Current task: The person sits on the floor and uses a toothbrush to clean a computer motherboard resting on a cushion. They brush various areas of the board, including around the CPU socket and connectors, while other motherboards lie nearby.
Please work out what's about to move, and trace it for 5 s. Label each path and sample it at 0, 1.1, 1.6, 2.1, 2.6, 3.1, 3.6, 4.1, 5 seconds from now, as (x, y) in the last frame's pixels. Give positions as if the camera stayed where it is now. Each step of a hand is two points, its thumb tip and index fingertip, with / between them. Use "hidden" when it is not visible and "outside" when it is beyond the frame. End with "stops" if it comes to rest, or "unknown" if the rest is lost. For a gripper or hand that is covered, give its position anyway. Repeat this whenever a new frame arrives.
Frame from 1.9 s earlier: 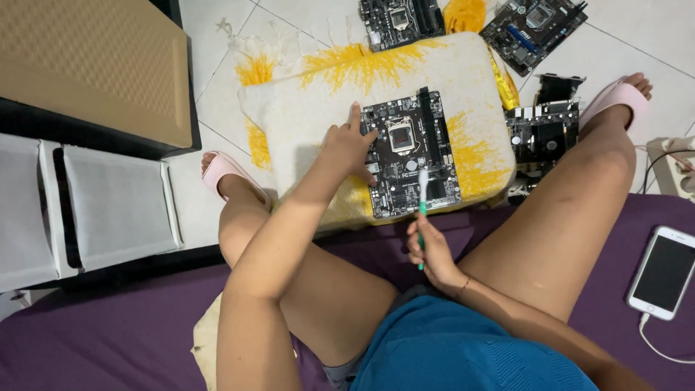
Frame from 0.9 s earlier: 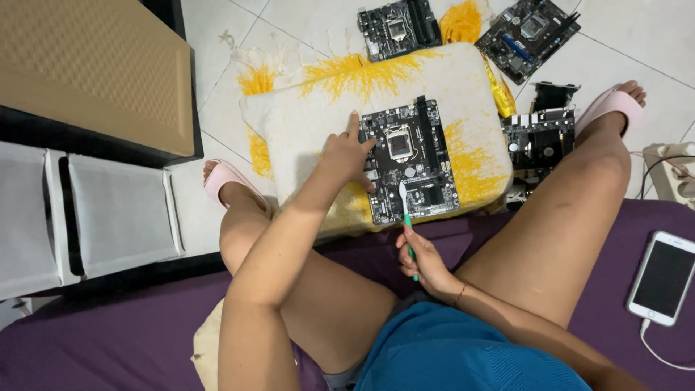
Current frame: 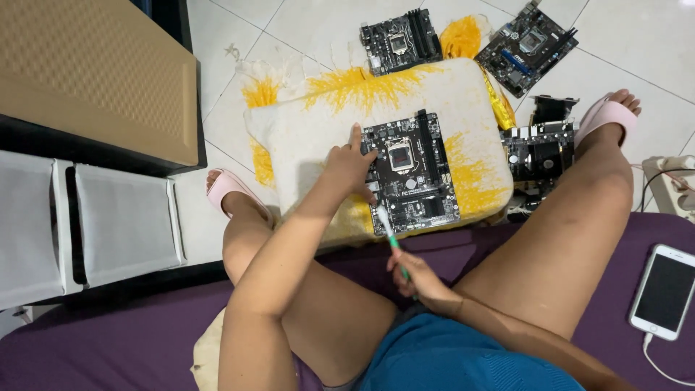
green and white toothbrush: (397, 253) (408, 242) (419, 238) (424, 237) (408, 243) (424, 238) (413, 241) (416, 238) (421, 238)
right hand: (397, 249)/(389, 265) (407, 240)/(397, 255) (418, 237)/(406, 249) (423, 236)/(410, 249) (407, 239)/(396, 255) (423, 235)/(410, 248) (413, 240)/(401, 254) (416, 238)/(404, 251) (421, 237)/(408, 249)

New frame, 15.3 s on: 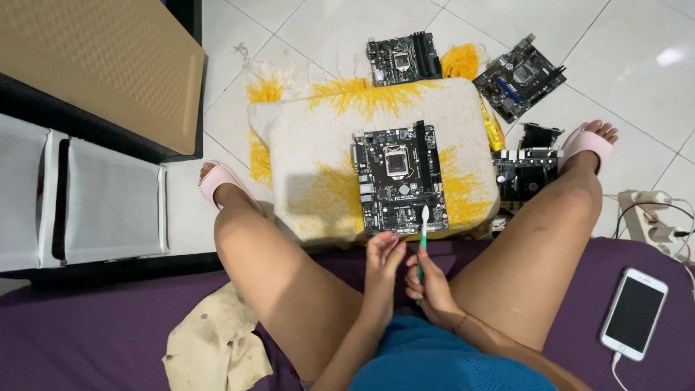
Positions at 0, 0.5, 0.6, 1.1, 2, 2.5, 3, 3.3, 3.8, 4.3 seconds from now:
left hand: (402, 247)/(394, 235) (397, 233)/(398, 229) stops

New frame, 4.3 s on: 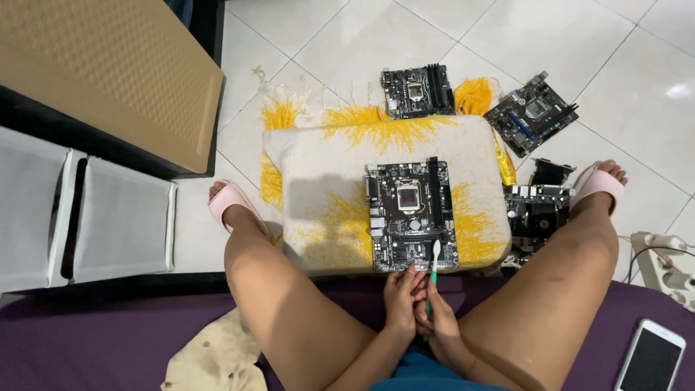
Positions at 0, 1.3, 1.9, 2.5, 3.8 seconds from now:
left hand: (412, 266)/(410, 273) (411, 266)/(411, 270) (411, 266)/(411, 270) (411, 266)/(411, 270) (393, 260)/(411, 264)

